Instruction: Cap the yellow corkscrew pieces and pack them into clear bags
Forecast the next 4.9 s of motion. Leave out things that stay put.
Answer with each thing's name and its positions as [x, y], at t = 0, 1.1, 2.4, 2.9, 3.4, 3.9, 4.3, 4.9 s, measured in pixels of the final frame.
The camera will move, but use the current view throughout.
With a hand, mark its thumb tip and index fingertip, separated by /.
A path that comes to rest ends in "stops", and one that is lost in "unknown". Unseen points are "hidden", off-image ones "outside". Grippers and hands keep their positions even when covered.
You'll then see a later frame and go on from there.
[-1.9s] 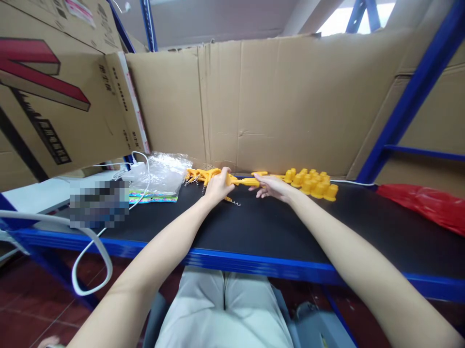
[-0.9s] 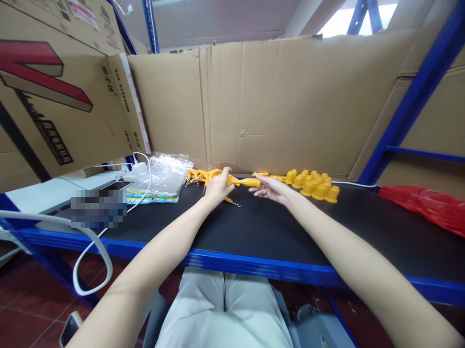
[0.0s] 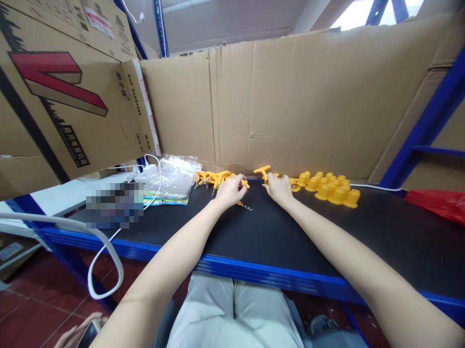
yellow plastic cap: hidden hidden hidden [298, 195] [290, 199] [280, 197] [272, 195] [272, 190]
left hand: [245, 186]/[247, 181] [246, 190]/[250, 183] [243, 188]/[249, 182] [264, 197]/[270, 181] unknown
right hand: [264, 184]/[268, 179] [266, 179]/[276, 181] [305, 164]/[311, 163] [292, 187]/[299, 187] [285, 196]/[289, 194] [280, 203]/[287, 202] [271, 202]/[275, 200] [273, 197]/[273, 190]

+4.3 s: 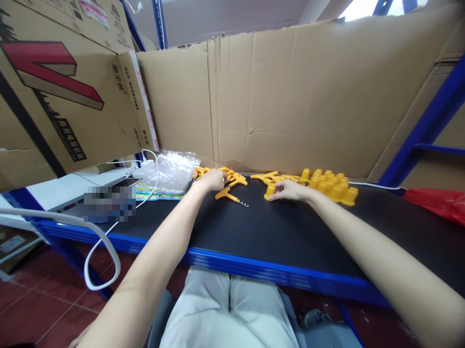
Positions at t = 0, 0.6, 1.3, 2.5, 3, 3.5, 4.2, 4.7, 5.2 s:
yellow T-handle corkscrew: [228, 195] [232, 197] [238, 196] [241, 188] [242, 188] [242, 189] [242, 188] [243, 188] [259, 172]
yellow plastic cap: [270, 192] [270, 187] [266, 196] [259, 188] [259, 188] [259, 188] [259, 188] [260, 188] [277, 171]
left hand: [221, 185]/[227, 185] [222, 203]/[230, 191] [233, 197]/[235, 195] [244, 194]/[241, 184] stops
right hand: [269, 198]/[273, 197] [271, 194]/[271, 187] [267, 201]/[267, 194] [266, 178]/[266, 195] [265, 186]/[265, 192] [266, 191]/[266, 186] [263, 182]/[264, 193] [265, 179]/[266, 193] [279, 166]/[277, 171]

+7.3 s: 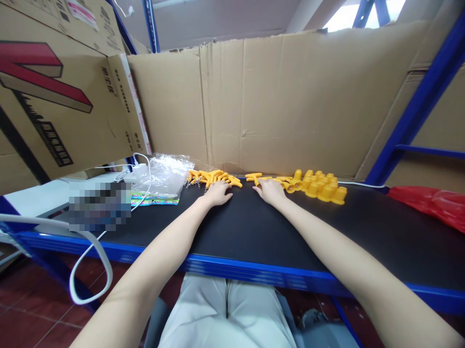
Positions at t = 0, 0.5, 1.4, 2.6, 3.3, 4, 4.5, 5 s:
yellow plastic cap: hidden hidden hidden hidden hidden hidden [298, 183] [292, 194]
left hand: [232, 194]/[233, 190] [231, 193]/[231, 191] [231, 180]/[231, 181] [233, 174]/[230, 183] [238, 183]/[233, 191] [235, 195]/[234, 193] [234, 184]/[231, 187] [231, 185]/[230, 182]
right hand: [254, 187]/[259, 185] [255, 187]/[257, 178] [259, 186]/[261, 186] [278, 178]/[280, 173] [265, 178]/[269, 173] [308, 184]/[305, 182] [298, 181]/[294, 179] [285, 192]/[290, 188]

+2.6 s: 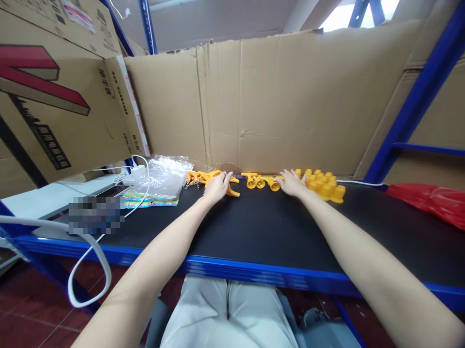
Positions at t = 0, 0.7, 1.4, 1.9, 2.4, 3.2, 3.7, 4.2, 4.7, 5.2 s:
yellow T-handle corkscrew: [232, 192] [234, 190] [236, 192] [232, 180] [232, 181] [236, 189] stops
yellow plastic cap: hidden hidden hidden [296, 182] [291, 194] [263, 188] [254, 186] [252, 187] stops
left hand: [232, 174]/[229, 183] [237, 183]/[232, 191] [234, 195]/[233, 193] [233, 185]/[230, 187] [230, 186]/[229, 182] [232, 192]/[231, 187] [234, 192]/[232, 190] [231, 190]/[231, 187] stops
right hand: [277, 177]/[279, 173] [264, 177]/[268, 173] [307, 183]/[304, 181] [297, 181]/[293, 179] [284, 192]/[289, 187] [264, 193]/[263, 189] [255, 193]/[251, 180] [257, 180]/[257, 193] [257, 183]/[259, 188] [255, 187]/[255, 187]

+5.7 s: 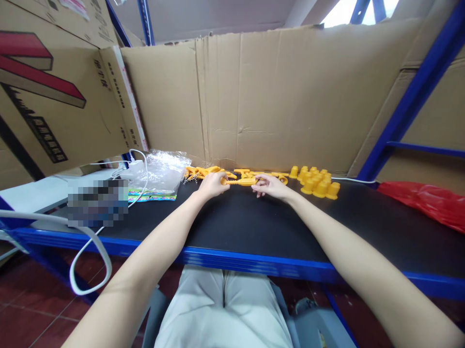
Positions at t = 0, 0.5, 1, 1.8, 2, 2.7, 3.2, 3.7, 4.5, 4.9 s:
left hand: [227, 186]/[228, 180] [228, 186]/[228, 183] [228, 185]/[229, 181] [237, 188]/[235, 186] [236, 186]/[236, 182] [235, 185]/[235, 180] [237, 186]/[237, 182] [236, 185]/[237, 179] [240, 186]/[237, 180] [242, 187]/[238, 180]
right hand: [252, 187]/[252, 182] [251, 188]/[252, 179] [251, 183]/[255, 185] [260, 172]/[259, 183] [262, 172]/[260, 185] [256, 170]/[257, 186] [259, 173]/[259, 184] stops

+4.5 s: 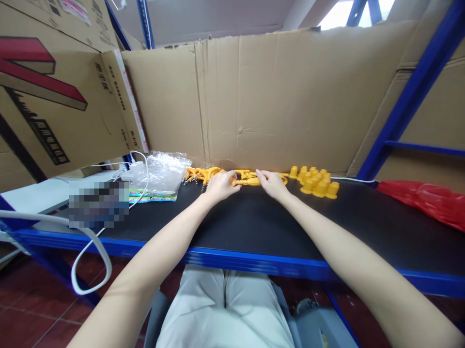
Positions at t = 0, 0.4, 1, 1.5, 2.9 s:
yellow T-handle corkscrew: [238, 182] [238, 182] [239, 183] [239, 183] [274, 166]
yellow plastic cap: [254, 181] [254, 182] [255, 183] [256, 183] [283, 172]
right hand: [257, 172]/[261, 184] [259, 174]/[261, 186] [259, 175]/[260, 186] [260, 178]/[260, 187] [280, 174]/[281, 168]

